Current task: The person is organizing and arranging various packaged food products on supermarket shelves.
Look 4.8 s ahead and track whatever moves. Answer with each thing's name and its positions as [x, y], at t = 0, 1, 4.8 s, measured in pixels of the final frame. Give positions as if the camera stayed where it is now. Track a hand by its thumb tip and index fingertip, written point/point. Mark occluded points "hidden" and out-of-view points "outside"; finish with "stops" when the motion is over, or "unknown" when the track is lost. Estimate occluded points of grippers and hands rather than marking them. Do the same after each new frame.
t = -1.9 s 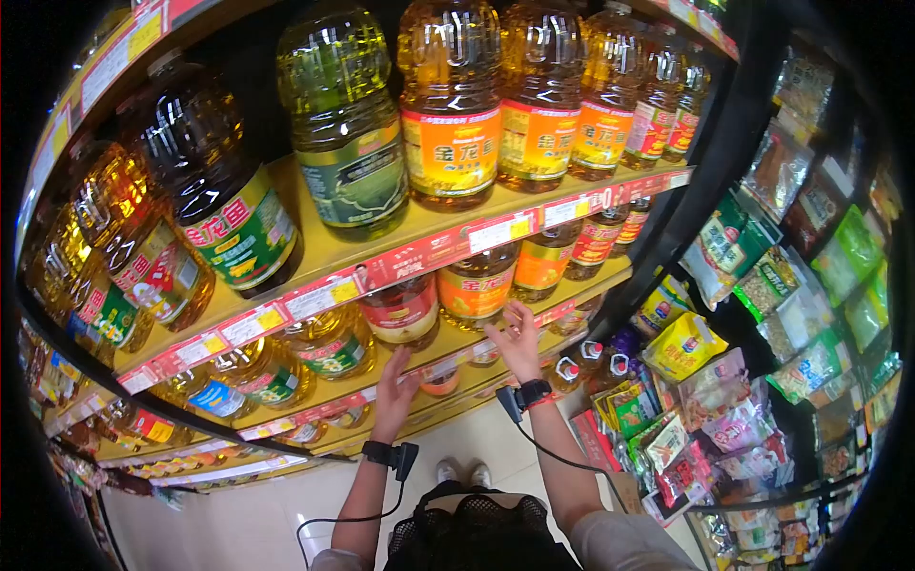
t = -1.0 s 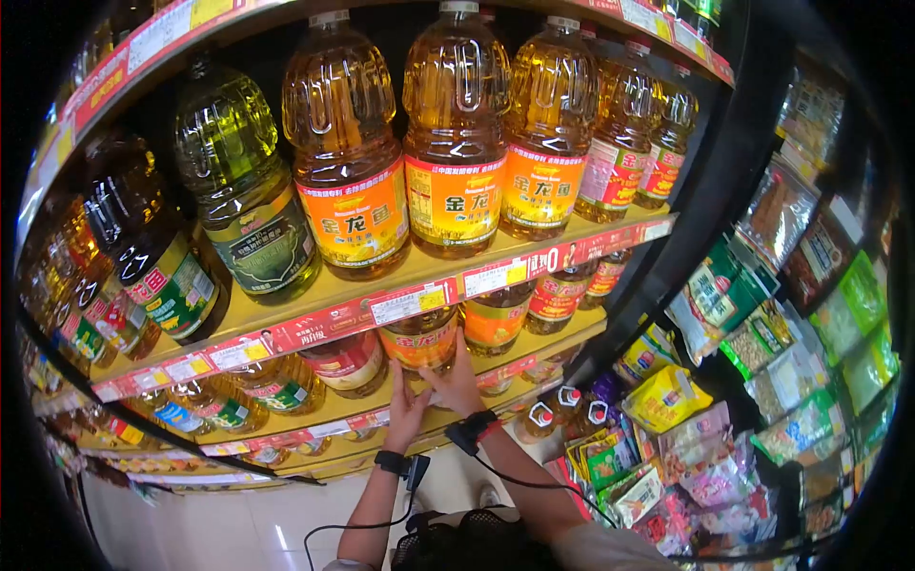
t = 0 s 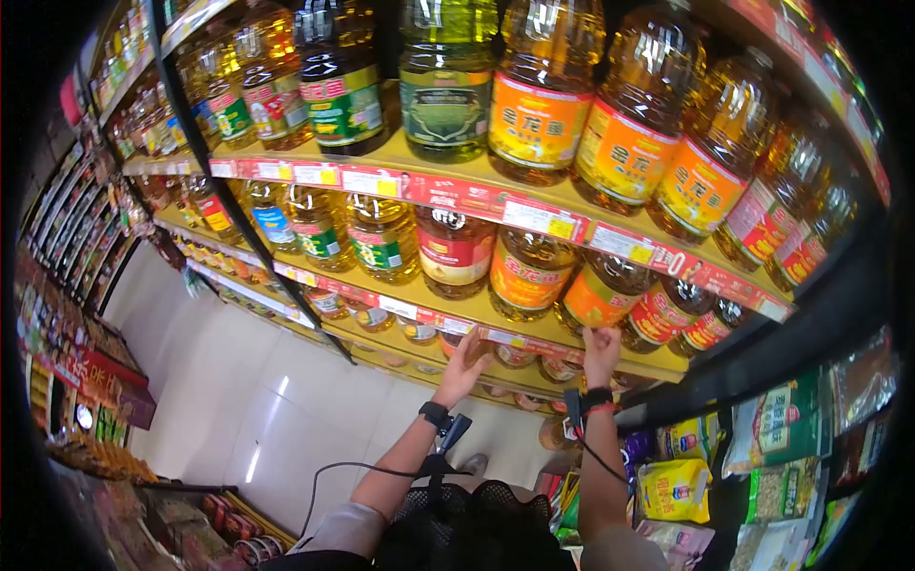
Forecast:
left hand: [488, 354]/[475, 322] [333, 458]/[340, 458] unknown
right hand: [585, 326]/[599, 329] [504, 480]/[498, 482] unknown

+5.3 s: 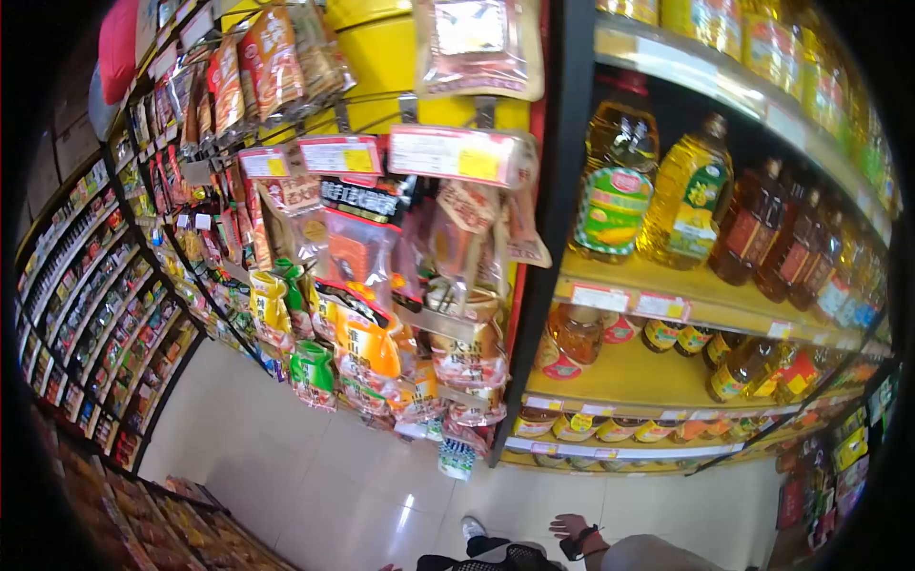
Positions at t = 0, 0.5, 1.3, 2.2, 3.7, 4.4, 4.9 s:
black and red clear-oil hot pot base packet: hidden [182, 171] [182, 171] [182, 171] [182, 171] [176, 174] [160, 177]
left hand: [386, 566]/[392, 563] [321, 535]/[330, 534] unknown
right hand: [560, 512]/[554, 514] [513, 525]/[505, 525] unknown

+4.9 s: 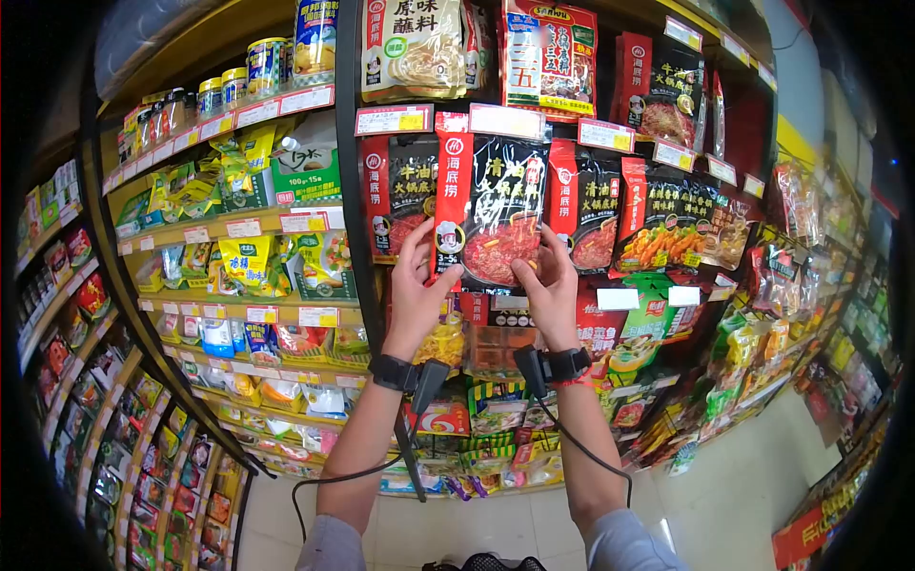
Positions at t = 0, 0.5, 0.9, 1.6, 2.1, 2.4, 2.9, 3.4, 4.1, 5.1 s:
black and red clear-oil hot pot base packet: [489, 211] [406, 221] [400, 218] [400, 211] [409, 211] [407, 211] [414, 207] stops
left hand: [461, 266]/[435, 218] [391, 290]/[359, 245] [379, 276]/[350, 235] [383, 267]/[356, 227] [393, 266]/[367, 230] [398, 268]/[374, 246] [412, 336]/[408, 338] [532, 303]/[530, 288] [461, 273]/[453, 256] [391, 260]/[368, 236]
right hand: [515, 259]/[536, 223] [445, 273]/[462, 229] [437, 260]/[458, 214] [440, 256]/[460, 211] [447, 260]/[464, 217] [440, 282]/[459, 238] [489, 342]/[488, 331] [598, 288]/[605, 278] [525, 275]/[530, 252] [448, 252]/[468, 217]

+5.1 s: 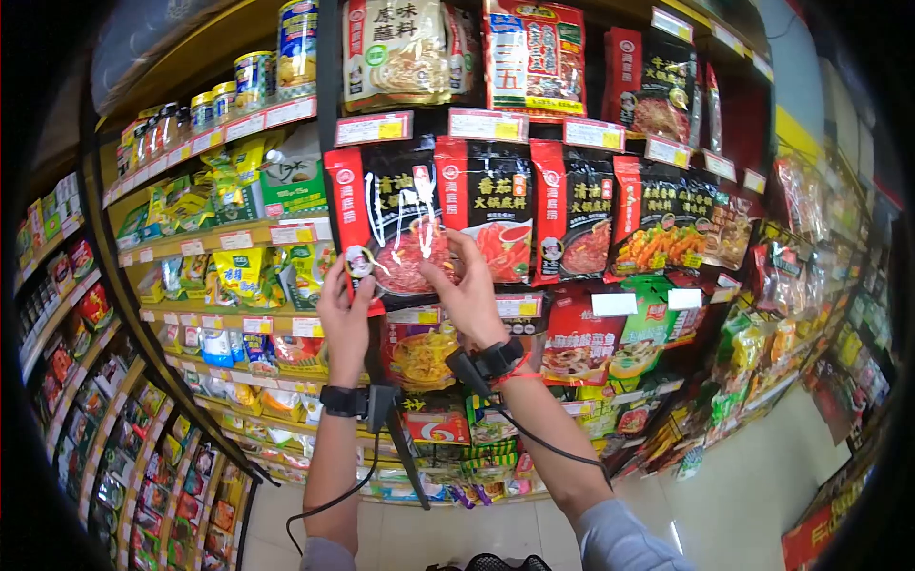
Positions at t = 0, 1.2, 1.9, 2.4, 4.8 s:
black and red clear-oil hot pot base packet: [390, 224] [597, 213] [579, 217] [569, 216] [569, 214]
left hand: [369, 275]/[347, 251] [570, 260]/[544, 231] [557, 261]/[539, 240] [552, 266]/[531, 244] unknown
right hand: [425, 265]/[446, 229] [623, 252]/[631, 221] [601, 254]/[606, 227] [590, 260]/[602, 233] unknown

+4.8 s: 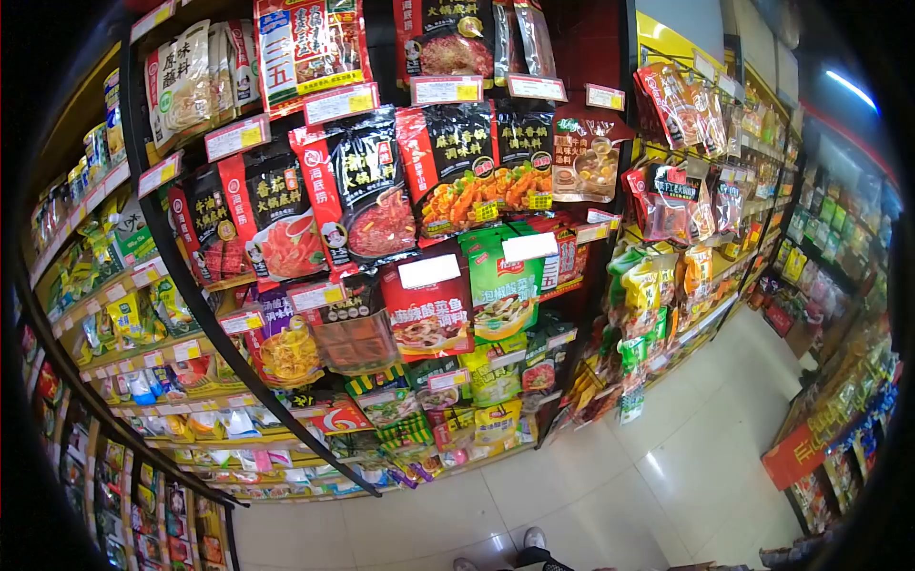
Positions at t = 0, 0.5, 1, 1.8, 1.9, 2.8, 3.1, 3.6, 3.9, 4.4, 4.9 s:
black and red spicy stir-fry seasoning packet with shrimp picture: [450, 168] [450, 168] [450, 168] [459, 172] [462, 170] [513, 189] [542, 172] [542, 160] [545, 162] [546, 163] [535, 163]

